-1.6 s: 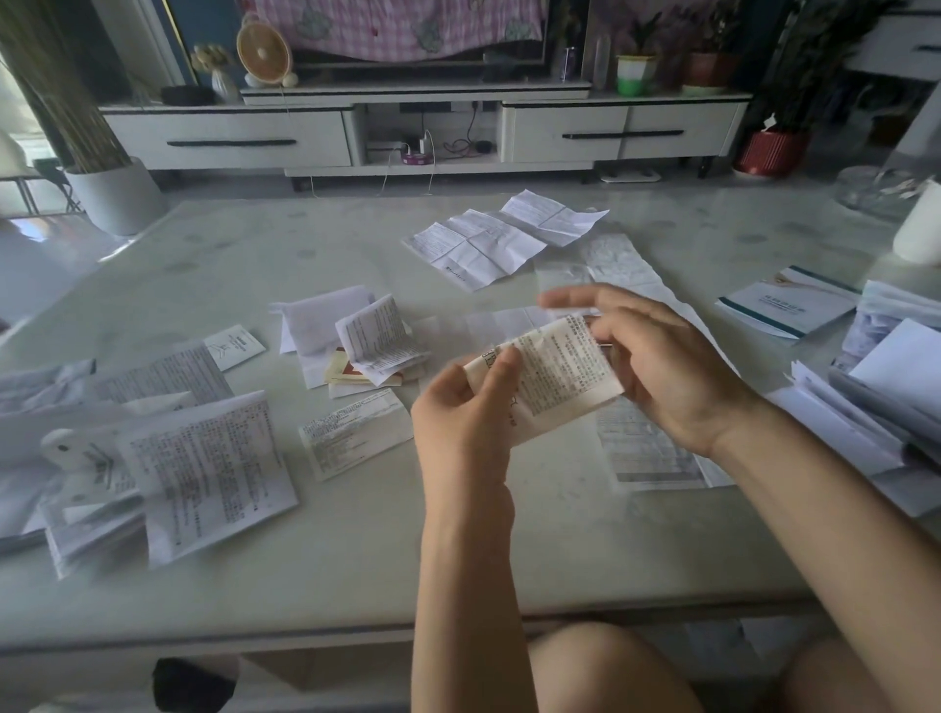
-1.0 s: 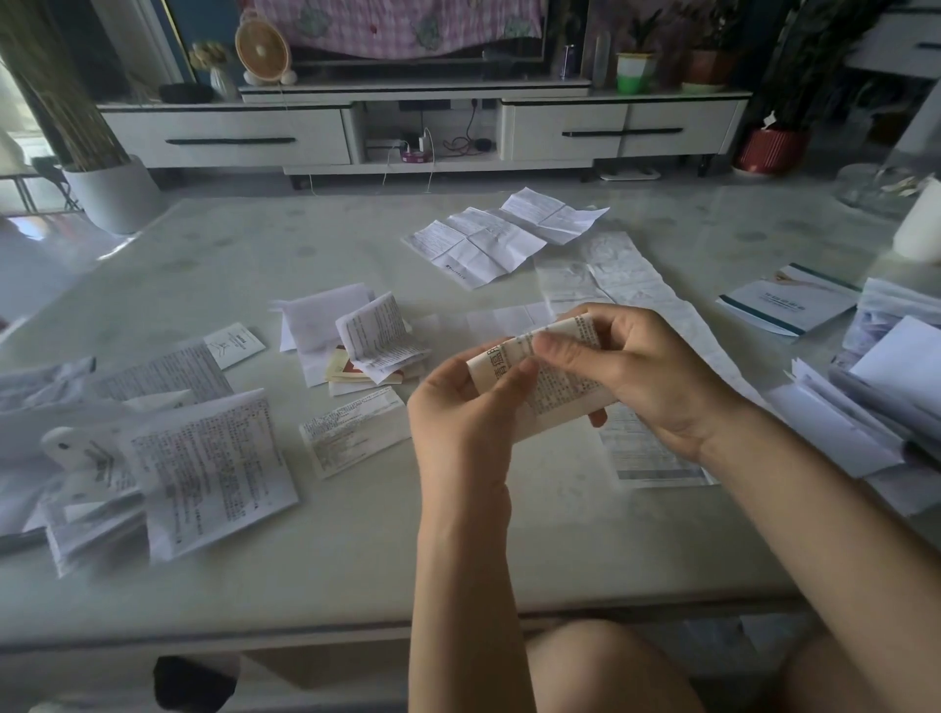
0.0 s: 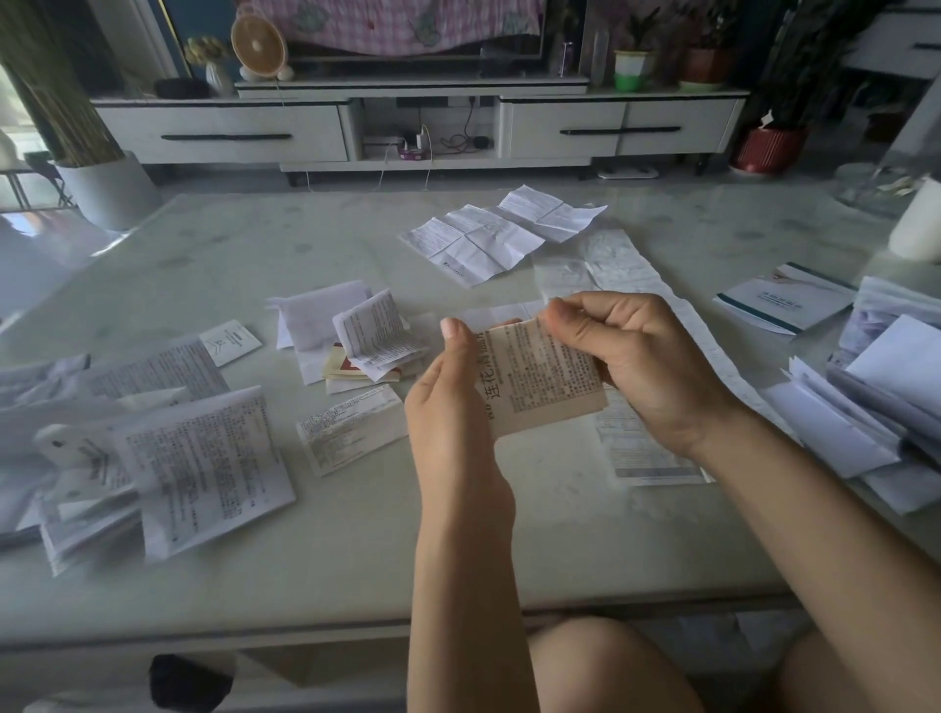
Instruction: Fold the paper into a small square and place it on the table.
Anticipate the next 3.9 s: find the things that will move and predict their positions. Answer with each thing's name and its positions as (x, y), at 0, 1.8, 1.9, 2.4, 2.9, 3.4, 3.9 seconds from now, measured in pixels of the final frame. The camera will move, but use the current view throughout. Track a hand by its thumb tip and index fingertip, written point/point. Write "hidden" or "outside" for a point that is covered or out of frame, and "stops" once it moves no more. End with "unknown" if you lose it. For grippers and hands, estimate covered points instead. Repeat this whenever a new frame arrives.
beige printed leaflet: (535, 375) (339, 427) stops
small white leaflet: (497, 313) (497, 313) (497, 313) (485, 322) (522, 317) (475, 355) (515, 366)
left hand: (463, 313)/(528, 335) (342, 424)/(336, 403) (382, 417)/(370, 390) (423, 381)/(422, 363) (487, 347)/(494, 328) (460, 331)/(491, 323) (521, 356)/(524, 336)
right hand: (543, 308)/(517, 337) (486, 345)/(471, 316) (490, 401)/(470, 333) (528, 322)/(519, 342) (547, 300)/(526, 283) (540, 363)/(474, 331) (527, 347)/(525, 328)

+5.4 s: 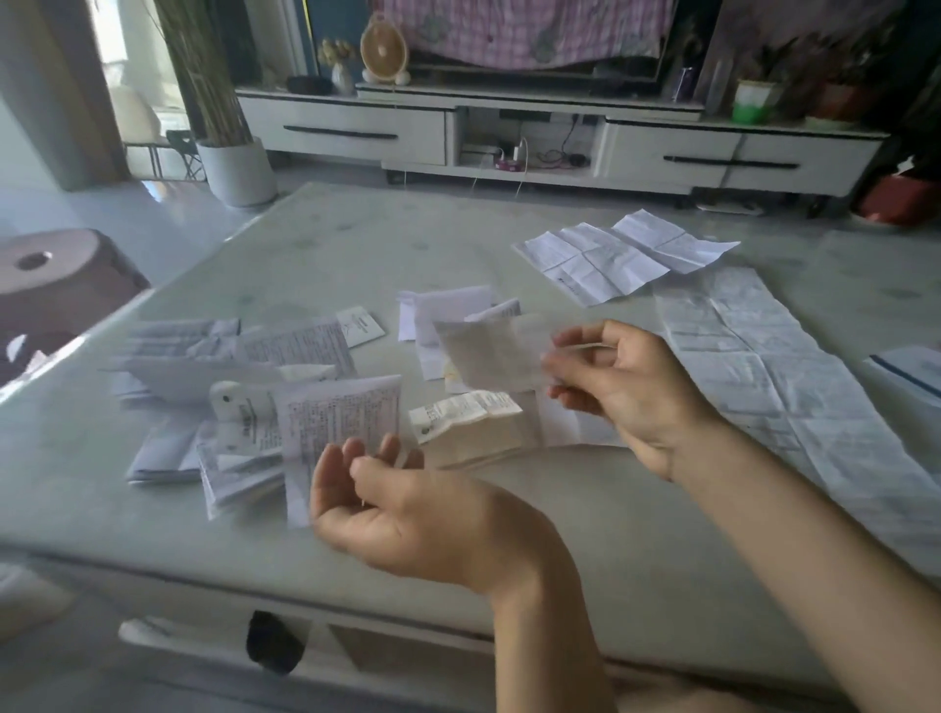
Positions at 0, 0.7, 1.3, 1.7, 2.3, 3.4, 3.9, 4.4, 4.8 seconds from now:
small white leaflet: (496, 354) (458, 417) stops
white leaflet with barcode: (570, 420) (570, 420) (570, 420) (755, 320) (835, 278) (813, 358) outside (755, 369) (839, 390)
right hand: (540, 359)/(554, 346) (589, 445)/(592, 364) (667, 417)/(648, 415) (749, 352)/(755, 346) (804, 348)/(795, 323) (813, 331)/(809, 343) (837, 389)/(845, 361) (758, 362)/(771, 362) (773, 357)/(794, 312)

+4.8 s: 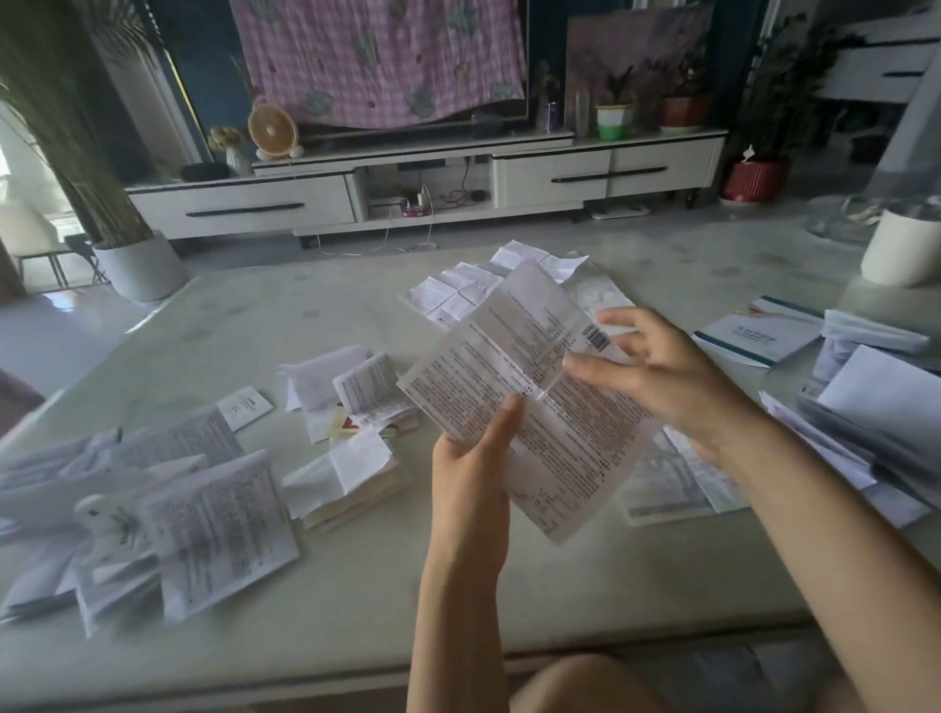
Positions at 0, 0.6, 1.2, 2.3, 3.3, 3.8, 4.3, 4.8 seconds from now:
white leaflet with barcode: (529, 397) (565, 394) (570, 393) (492, 452) (500, 484) (528, 472) (582, 345) (530, 362)
left hand: (521, 400)/(528, 381) (525, 416)/(536, 401) (523, 410)/(535, 415) (496, 368)/(455, 395) (512, 370)/(508, 398) (447, 367)/(443, 394) (426, 290)/(440, 313) (466, 382)/(483, 378)
right hand: (558, 365)/(578, 322) (598, 376)/(591, 362) (597, 370)/(596, 367) (470, 370)/(477, 381) (487, 374)/(496, 385) (533, 381)/(539, 393) (613, 321)/(601, 332) (565, 369)/(550, 351)

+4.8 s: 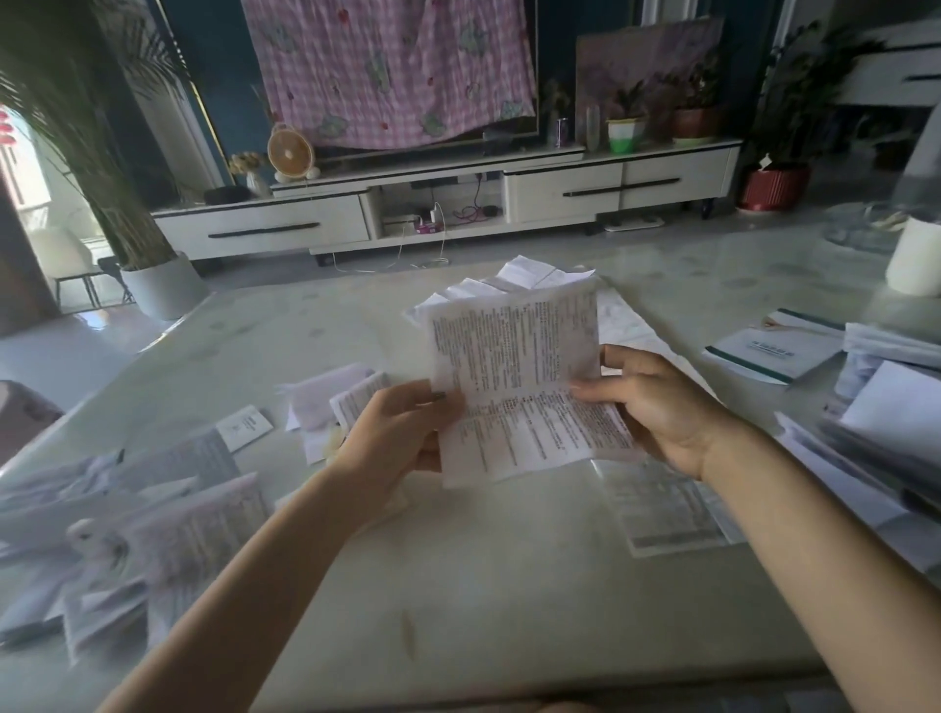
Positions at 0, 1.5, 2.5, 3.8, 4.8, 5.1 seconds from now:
white leaflet with barcode: (523, 382) (497, 437) (491, 522) (462, 539) (528, 467) (553, 497)
left hand: (460, 403)/(477, 399) (499, 441)/(514, 423) (467, 444)/(462, 460) (480, 402)/(481, 417) (470, 450)/(503, 458) (514, 452)/(551, 475)
right hand: (563, 389)/(548, 370) (515, 410)/(507, 417) (540, 459)/(535, 472) (517, 460)/(530, 466) (543, 443)/(521, 426) (556, 459)/(531, 432)

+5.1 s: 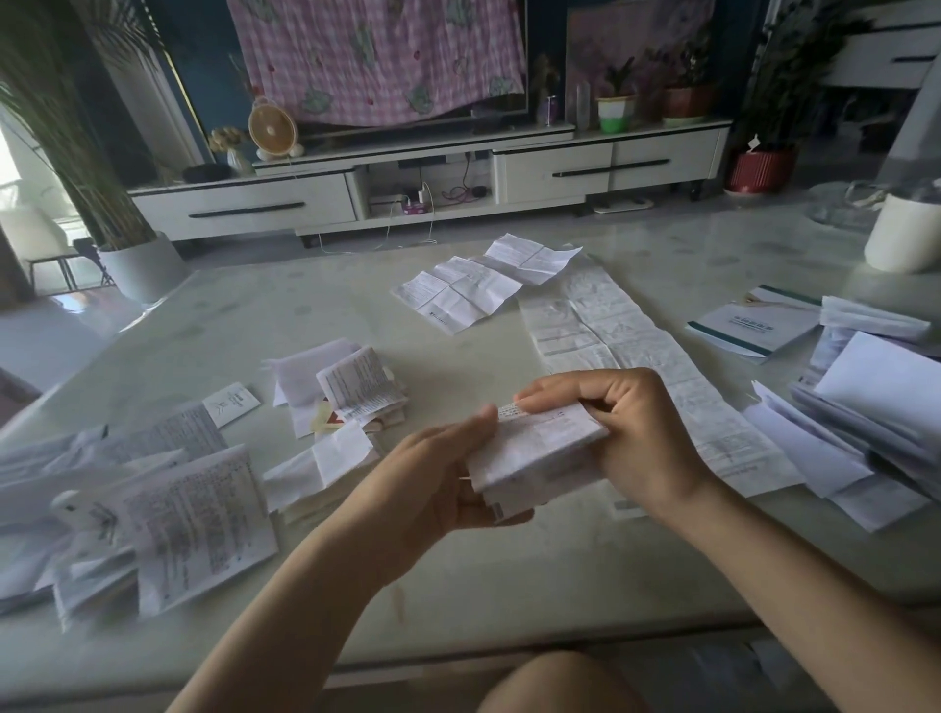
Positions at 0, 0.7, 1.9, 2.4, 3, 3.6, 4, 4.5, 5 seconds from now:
white leaflet with barcode: (535, 453) (514, 431) (510, 477) (461, 467) (384, 400) (307, 457) stops
left hand: (499, 417)/(536, 440) (511, 451)/(513, 428) (477, 392)/(470, 440) (414, 391)/(403, 452) (287, 479)/(293, 478) (257, 504)/(271, 475) (474, 441)/(483, 426) (520, 374)/(527, 363) (565, 432)/(556, 398)
right hand: (541, 425)/(517, 399) (521, 447)/(516, 419) (486, 421)/(495, 441) (468, 461)/(468, 430) (423, 383)/(428, 398) (366, 397)/(382, 421) (521, 396)/(552, 360) (543, 442)/(574, 398) (555, 391)/(571, 411)

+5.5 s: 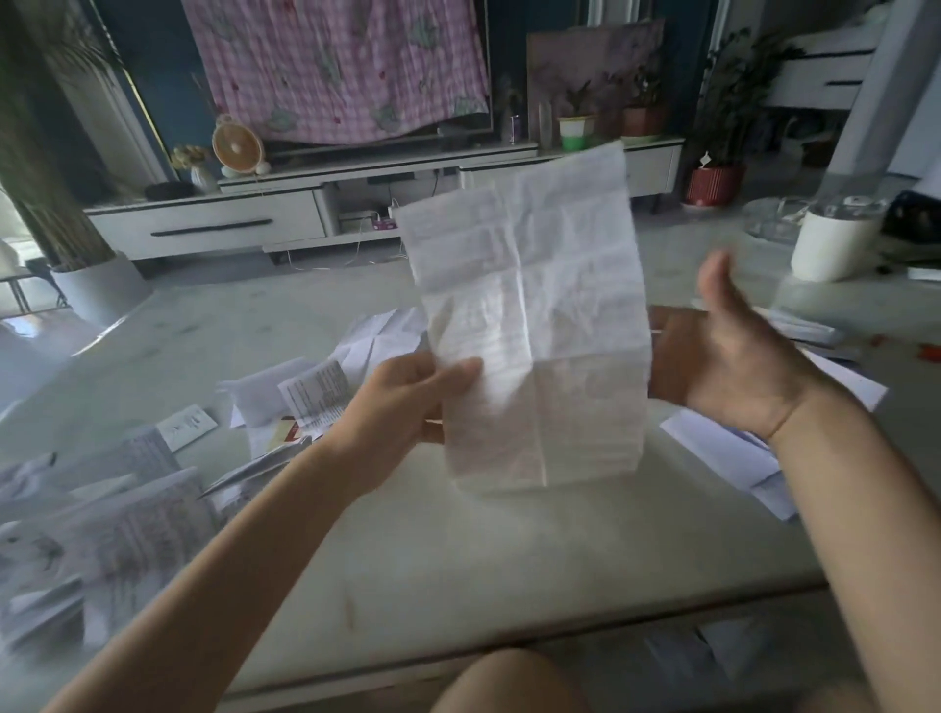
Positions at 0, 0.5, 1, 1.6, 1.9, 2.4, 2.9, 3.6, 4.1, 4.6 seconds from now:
long creased paper sheet: (532, 323) (548, 396) (522, 280) (469, 288) (457, 343) (514, 368) (529, 386) (511, 381) (515, 380) (540, 449)
left hand: (477, 370)/(490, 381) (555, 503)/(513, 386) (473, 196)/(474, 204) (420, 118)/(402, 127) (388, 194)/(370, 200) (446, 160)/(445, 185) (470, 389)/(489, 373) (459, 388)/(472, 378) (462, 380)/(479, 381) (482, 409)/(488, 400)
right hand: (693, 249)/(572, 323) (560, 403)/(565, 403) (644, 210)/(615, 235) (534, 299)/(527, 299) (547, 385)/(530, 376) (539, 341)/(525, 339) (554, 372)/(542, 365) (567, 313)/(535, 328) (529, 381)/(522, 368) (528, 454)/(526, 440)

